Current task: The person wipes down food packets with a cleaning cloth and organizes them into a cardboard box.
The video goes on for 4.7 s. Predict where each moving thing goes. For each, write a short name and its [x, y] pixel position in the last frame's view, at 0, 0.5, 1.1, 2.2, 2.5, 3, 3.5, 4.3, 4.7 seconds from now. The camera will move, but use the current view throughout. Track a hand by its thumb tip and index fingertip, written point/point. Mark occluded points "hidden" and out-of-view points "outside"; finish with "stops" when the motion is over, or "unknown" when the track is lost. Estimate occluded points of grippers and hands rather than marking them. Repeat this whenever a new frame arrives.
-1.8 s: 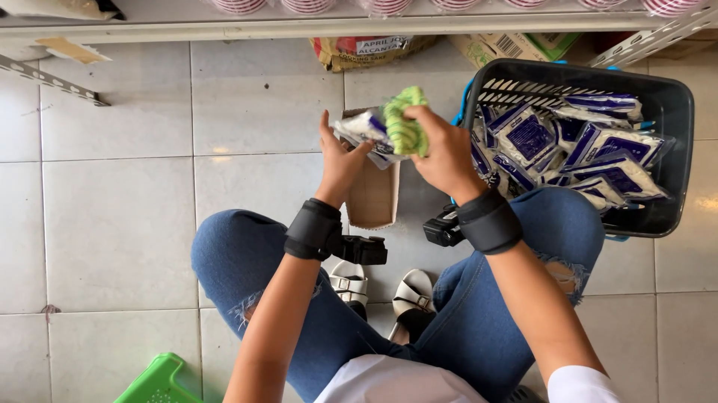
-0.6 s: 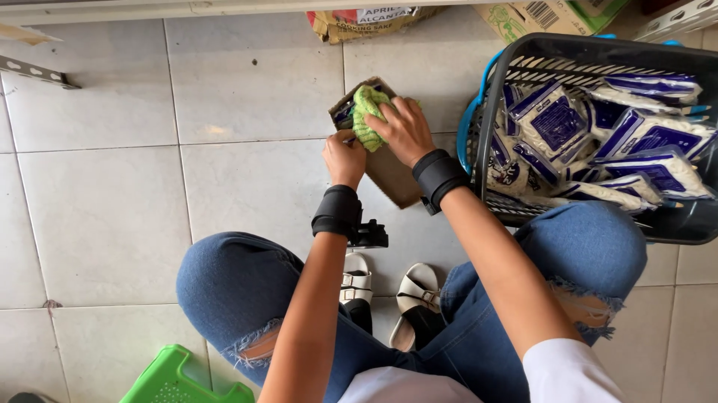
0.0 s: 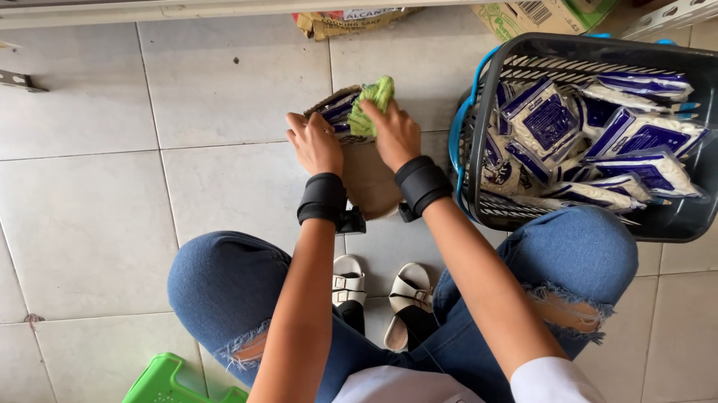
green cleaning cloth: [371, 105] [373, 112] [372, 118] [373, 154] [372, 157] [370, 159] [387, 147] [633, 147] [582, 113]
small open cardboard box: [359, 157] [356, 164] [349, 164] [344, 169] [345, 172] [343, 175] [309, 109] stops
purple and white noodle packet: [340, 119] [340, 124] [333, 125] [344, 128] [347, 132] [348, 137] [336, 127] [312, 107] [312, 107]
left hand: [327, 130]/[326, 128] [326, 140]/[329, 129] [321, 140]/[323, 134] [322, 135]/[324, 120] [325, 141]/[327, 125] [318, 126]/[322, 113] [363, 135]/[356, 120] [591, 122]/[581, 110] [550, 111]/[528, 111]
right hand: [386, 122]/[365, 102] [377, 125]/[365, 115] [384, 134]/[365, 117] [368, 168]/[381, 141] [368, 172]/[382, 144] [369, 176]/[381, 145] [377, 163]/[397, 134] [603, 157]/[668, 116] [571, 118]/[606, 88]

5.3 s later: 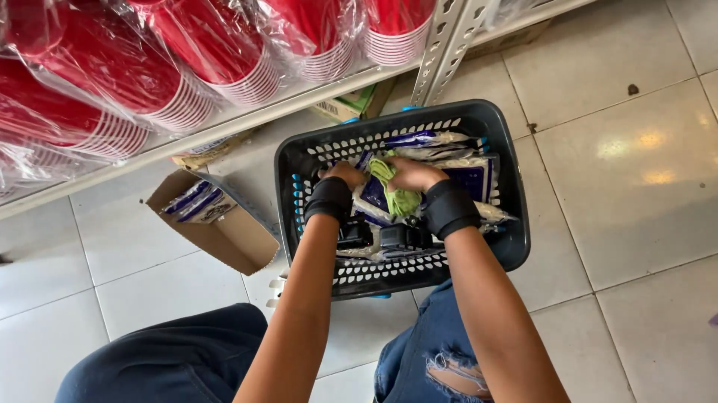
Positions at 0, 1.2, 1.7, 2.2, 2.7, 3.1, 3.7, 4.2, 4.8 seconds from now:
green cleaning cloth: [393, 186] [89, 298] [146, 265] [95, 309] [115, 257] [78, 295] [38, 315] [130, 263] [158, 220]
purple and white noodle packet: [368, 190] [143, 307] [135, 319] [85, 278] [116, 282] [153, 289] [96, 305] [118, 308] [150, 257]
left hand: [369, 179]/[351, 174] [164, 313]/[146, 288] [131, 322]/[114, 304] [70, 297]/[74, 286] [99, 278]/[110, 255] [107, 290]/[167, 242] [50, 319]/[121, 272] [85, 319]/[133, 287] [179, 251]/[186, 237]
right hand: [389, 189]/[383, 158] [79, 357]/[91, 273] [126, 266]/[146, 247] [100, 347]/[92, 318] [99, 282]/[119, 226] [87, 344]/[89, 286] [58, 353]/[18, 323] [114, 298]/[131, 244] [153, 251]/[151, 211]

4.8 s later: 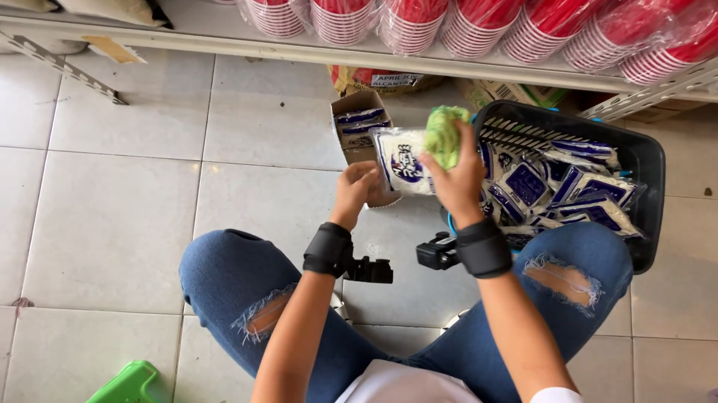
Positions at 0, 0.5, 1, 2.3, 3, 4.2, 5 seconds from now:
green cleaning cloth: [444, 134] [378, 188] [391, 180] [388, 158] [396, 157] [388, 201] [495, 185]
small open cardboard box: [363, 143] [363, 143] [363, 143] [363, 143] [365, 162] [360, 186] [363, 188]
purple and white noodle packet: [405, 161] [366, 201] [383, 215] [364, 173] [374, 162] [367, 161] [361, 177]
left hand: [374, 173]/[373, 166] [368, 204]/[354, 189] [389, 212]/[373, 186] [370, 180]/[358, 166] [368, 175]/[366, 155] [358, 163]/[366, 151] [472, 170]/[478, 153]
right hand: [416, 157]/[440, 125] [379, 206]/[381, 178] [386, 202]/[394, 171] [397, 178]/[387, 154] [386, 176]/[396, 152] [388, 213]/[394, 191] [469, 200]/[500, 180]

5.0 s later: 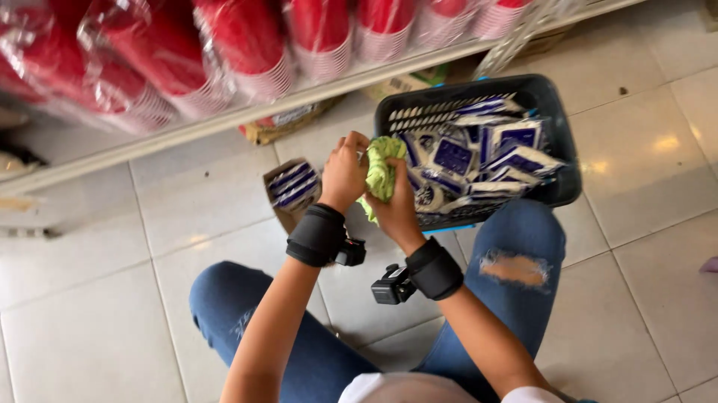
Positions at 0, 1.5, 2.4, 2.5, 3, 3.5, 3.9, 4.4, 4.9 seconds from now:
green cleaning cloth: [381, 168] [528, 91] [360, 241] [323, 268] [196, 315] [272, 247] [321, 260] [341, 281] [327, 221]
purple and white noodle packet: hidden [509, 100] [311, 348] [236, 367] [84, 371] [58, 387] [137, 346] [229, 297] [246, 220]
left hand: [364, 160]/[362, 142] [494, 116]/[467, 121] [340, 268]/[343, 225] [305, 281]/[309, 235] [204, 307]/[249, 275] [234, 273]/[240, 241] [276, 249]/[251, 222] [298, 266]/[275, 254] [285, 234]/[273, 228]
right hand: [366, 191]/[383, 162] [518, 113]/[527, 91] [349, 278]/[343, 233] [322, 306]/[314, 259] [193, 362]/[188, 313] [252, 254]/[260, 222] [306, 248]/[299, 242] [332, 264]/[329, 251] [311, 226]/[317, 208]

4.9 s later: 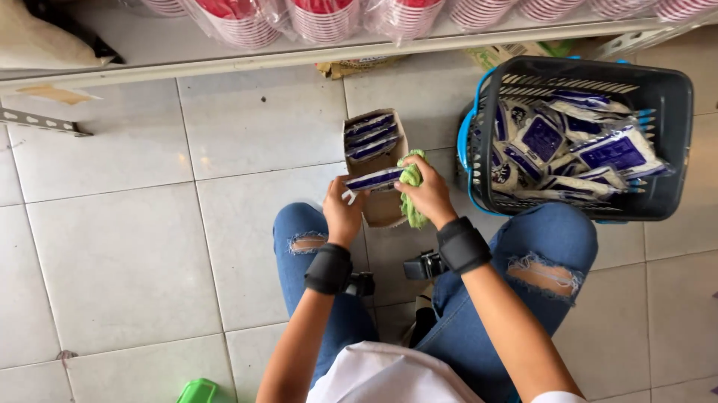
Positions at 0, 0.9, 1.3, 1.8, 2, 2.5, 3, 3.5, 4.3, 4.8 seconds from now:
green cleaning cloth: [413, 185] [411, 143] [401, 145] [395, 144] [397, 148] [403, 198] [403, 188] [419, 198] [616, 145] [571, 151]
purple and white noodle packet: [374, 181] [376, 158] [372, 158] [368, 160] stops
left hand: [366, 189]/[353, 180] [362, 170]/[356, 157] [355, 176]/[353, 169] [351, 175]/[350, 169] [355, 174]/[343, 170] [348, 166]/[337, 170] [349, 159]/[335, 165] [406, 156]/[391, 160] [576, 134]/[548, 109] [534, 131]/[529, 130]
right hand: [395, 186]/[403, 168] [400, 160]/[404, 143] [402, 155]/[395, 150] [401, 149]/[399, 154] [404, 156]/[402, 153] [398, 184]/[411, 168] [398, 187]/[401, 172] [409, 190]/[423, 171] [629, 125]/[646, 114] [581, 128]/[596, 118]

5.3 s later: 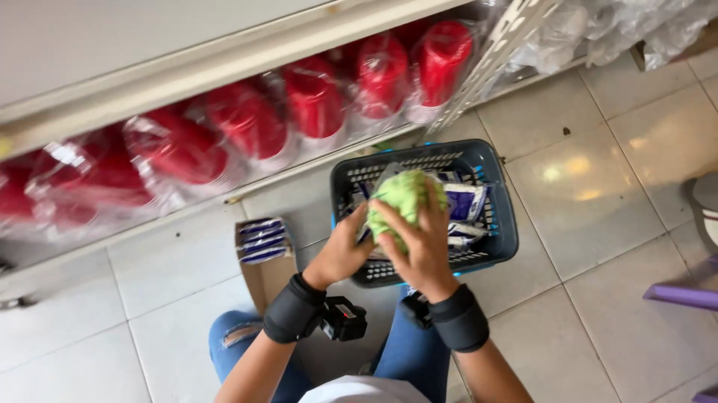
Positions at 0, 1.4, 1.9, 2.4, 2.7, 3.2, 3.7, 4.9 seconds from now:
green cleaning cloth: [406, 204] [239, 376] [220, 379] [245, 305] [294, 324] [308, 331] [313, 323] [304, 303]
purple and white noodle packet: [376, 207] outside outside [255, 362] [243, 346] [252, 346] [276, 352] [233, 314]
left hand: [381, 240]/[383, 209] outside/[197, 316] outside/[185, 322] [217, 346]/[239, 317] [197, 341]/[202, 320] [207, 345]/[204, 331] [249, 358]/[235, 320] [220, 341]/[205, 322]
right hand: [386, 231]/[383, 197] outside/[237, 365] outside/[216, 374] [237, 335]/[240, 281] [276, 329]/[275, 307] [288, 354]/[287, 316] [297, 341]/[296, 313] [298, 306]/[300, 280]

